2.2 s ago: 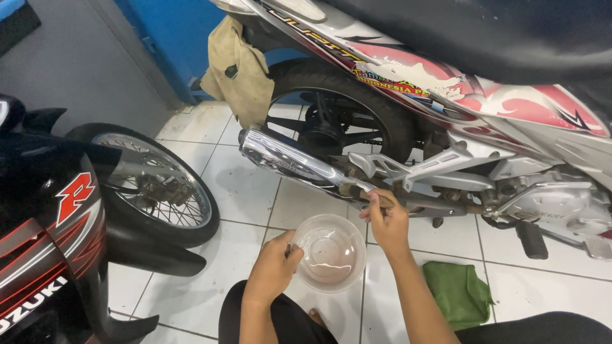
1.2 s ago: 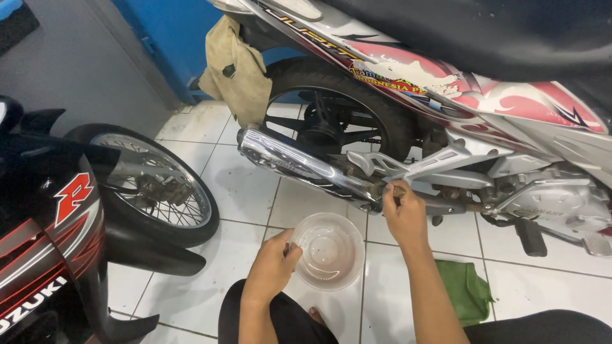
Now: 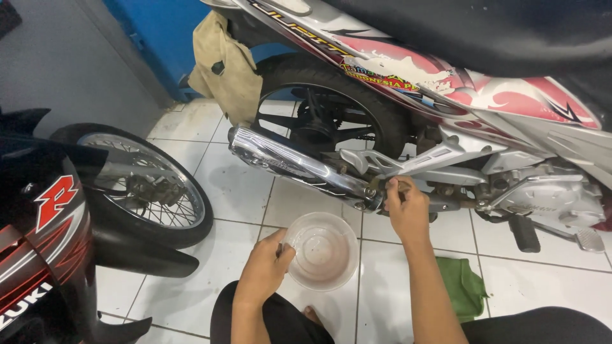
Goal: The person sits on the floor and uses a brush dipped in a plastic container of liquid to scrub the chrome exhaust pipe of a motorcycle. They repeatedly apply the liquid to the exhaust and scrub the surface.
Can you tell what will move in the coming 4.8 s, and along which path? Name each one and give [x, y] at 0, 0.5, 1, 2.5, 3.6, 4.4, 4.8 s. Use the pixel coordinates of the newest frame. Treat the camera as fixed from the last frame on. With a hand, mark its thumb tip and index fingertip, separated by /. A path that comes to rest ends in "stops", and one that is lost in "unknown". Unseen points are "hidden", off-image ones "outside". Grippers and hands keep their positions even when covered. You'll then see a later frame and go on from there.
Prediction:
round clear plastic container: [320, 250] [320, 250] [327, 250] [348, 248] [344, 241] [341, 242] [339, 242]
wooden-handled brush: [393, 186] [373, 188] [385, 194] [398, 184] [387, 184] [377, 186] [371, 181]
left hand: [288, 251]/[282, 259] [287, 250]/[286, 258] [294, 249]/[292, 259] [316, 246]/[321, 254] [313, 240]/[322, 246] [310, 240]/[321, 242] [307, 241]/[316, 246]
right hand: [393, 182]/[389, 188] [376, 188]/[368, 189] [388, 188]/[382, 197] [395, 180]/[392, 187] [393, 177]/[385, 197] [371, 184]/[369, 187] [379, 178]/[372, 184]

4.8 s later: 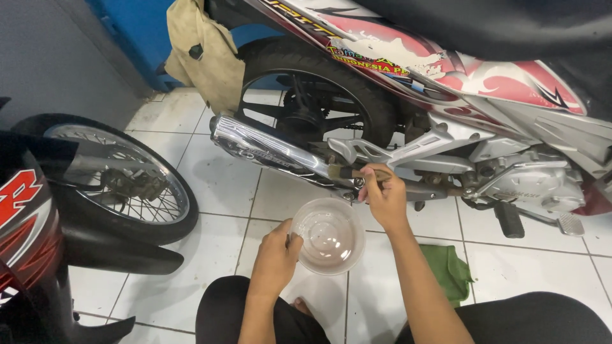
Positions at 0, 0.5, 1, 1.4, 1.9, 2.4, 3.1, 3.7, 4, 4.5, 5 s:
round clear plastic container: [327, 236] [326, 235] [321, 233] [317, 232] [319, 232] [320, 232] [319, 231] [315, 230] [312, 227] [313, 225] [320, 226]
wooden-handled brush: [359, 173] [374, 179] [361, 179] [358, 176] [374, 181] [366, 186] [382, 181] [369, 184] [318, 198] [313, 232] [337, 211]
left hand: [294, 236]/[303, 241] [293, 235]/[302, 242] [289, 236]/[297, 244] [284, 235]/[296, 237] [286, 233]/[297, 234] [287, 234]/[298, 236] [286, 235]/[295, 241] [282, 233]/[290, 238] [278, 230]/[284, 223] [279, 230]/[284, 220] [287, 230]/[289, 218]
right hand: [367, 169]/[360, 175] [378, 173]/[373, 183] [359, 180]/[357, 183] [369, 175]/[359, 179] [376, 176]/[372, 191] [362, 184]/[361, 186] [384, 175]/[381, 180] [386, 169]/[377, 180] [319, 182]/[315, 191] [321, 233]/[310, 235] [341, 212]/[331, 213]

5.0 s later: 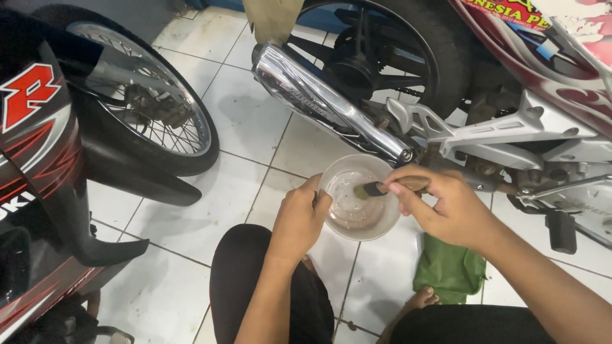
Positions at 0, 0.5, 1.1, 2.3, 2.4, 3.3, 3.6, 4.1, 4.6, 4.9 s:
round clear plastic container: [361, 197] [357, 196] [357, 196] [367, 209] [368, 211] [374, 215] [372, 208] [372, 205] [382, 216] [377, 213]
wooden-handled brush: [391, 186] [401, 197] [398, 203] [388, 191] [387, 194] [392, 196] [396, 185] [407, 179] [404, 181] [395, 182]
left hand: [323, 194]/[325, 180] [319, 194]/[320, 203] [319, 194]/[321, 184] [328, 200]/[331, 188] [329, 201]/[333, 190] [336, 204]/[342, 192] [332, 199]/[337, 187] [334, 200]/[338, 187] [344, 206]/[348, 192] [339, 205]/[344, 195]
right hand: [396, 189]/[382, 186] [400, 201]/[391, 199] [399, 205]/[386, 206] [394, 202]/[377, 194] [396, 204]/[381, 197] [404, 211]/[384, 202] [402, 202]/[389, 185] [394, 191]/[395, 177] [398, 175]/[401, 175] [397, 177]/[393, 179]

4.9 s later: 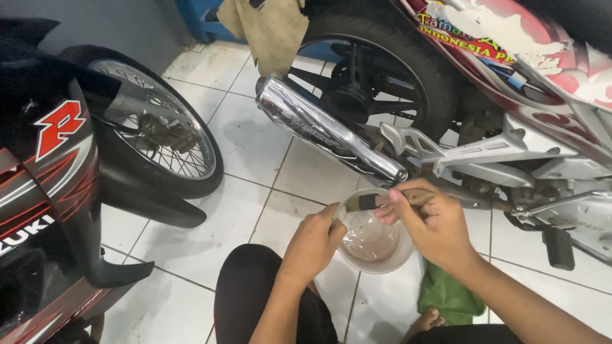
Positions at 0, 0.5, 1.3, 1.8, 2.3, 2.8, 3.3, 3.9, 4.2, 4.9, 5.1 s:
round clear plastic container: [375, 230] [359, 224] [330, 218] [328, 221] stops
wooden-handled brush: [388, 200] [387, 162] [320, 97] [288, 109] [280, 111] [285, 100] [294, 127] [298, 103] [306, 133] [307, 102] [306, 114]
left hand: [337, 224]/[342, 214] [325, 222]/[322, 226] [294, 219]/[290, 227] stops
right hand: [390, 195]/[387, 197] [401, 153]/[386, 176] [325, 95]/[321, 96] [287, 125]/[274, 110] [282, 115]/[275, 109] [290, 110]/[274, 99] [297, 132]/[288, 126] [301, 113]/[292, 103] [311, 144]/[302, 134] [315, 110]/[303, 99] [310, 126]/[302, 113]

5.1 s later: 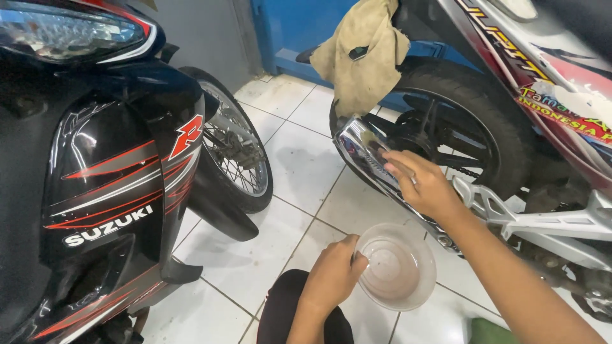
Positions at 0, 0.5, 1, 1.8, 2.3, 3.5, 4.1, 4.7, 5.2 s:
wooden-handled brush: [388, 158] [387, 185] [397, 157] [395, 185] [399, 169] [413, 179] [414, 199] [419, 196] [416, 202]
right hand: [391, 169]/[384, 156] [391, 193]/[383, 183] [398, 168]/[390, 154] [401, 192]/[393, 183] [404, 181]/[397, 167] [419, 193]/[412, 179] [419, 201]/[409, 195] [424, 206]/[418, 194] [421, 210]/[413, 203]

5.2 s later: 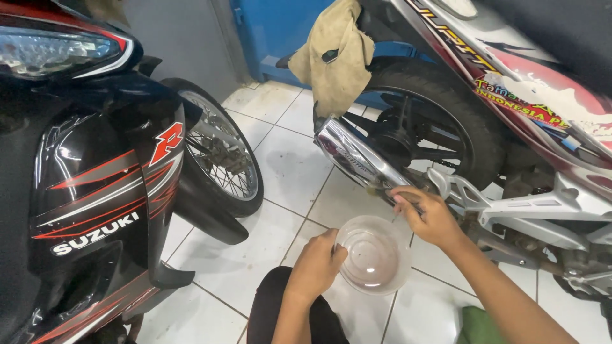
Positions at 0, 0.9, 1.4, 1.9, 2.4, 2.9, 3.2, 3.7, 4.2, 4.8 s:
wooden-handled brush: [394, 194] [400, 204] [411, 193] [401, 206] [416, 196] [411, 190] [425, 203] [425, 201] [426, 202] [404, 205]
left hand: [338, 250]/[328, 256] [340, 251]/[330, 257] [339, 251]/[328, 256] [341, 251]/[330, 256] [343, 251]/[333, 258] [343, 251]/[333, 257] [343, 251]/[332, 256] [343, 251]/[333, 256] [340, 251]/[330, 256] [340, 249]/[342, 256]
right hand: [399, 201]/[391, 195] [400, 210]/[393, 203] [419, 197]/[410, 188] [401, 211]/[395, 204] [423, 198]/[410, 189] [418, 198]/[405, 189] [428, 208]/[419, 201] [433, 205]/[416, 200] [435, 215]/[421, 204] [406, 209]/[395, 211]

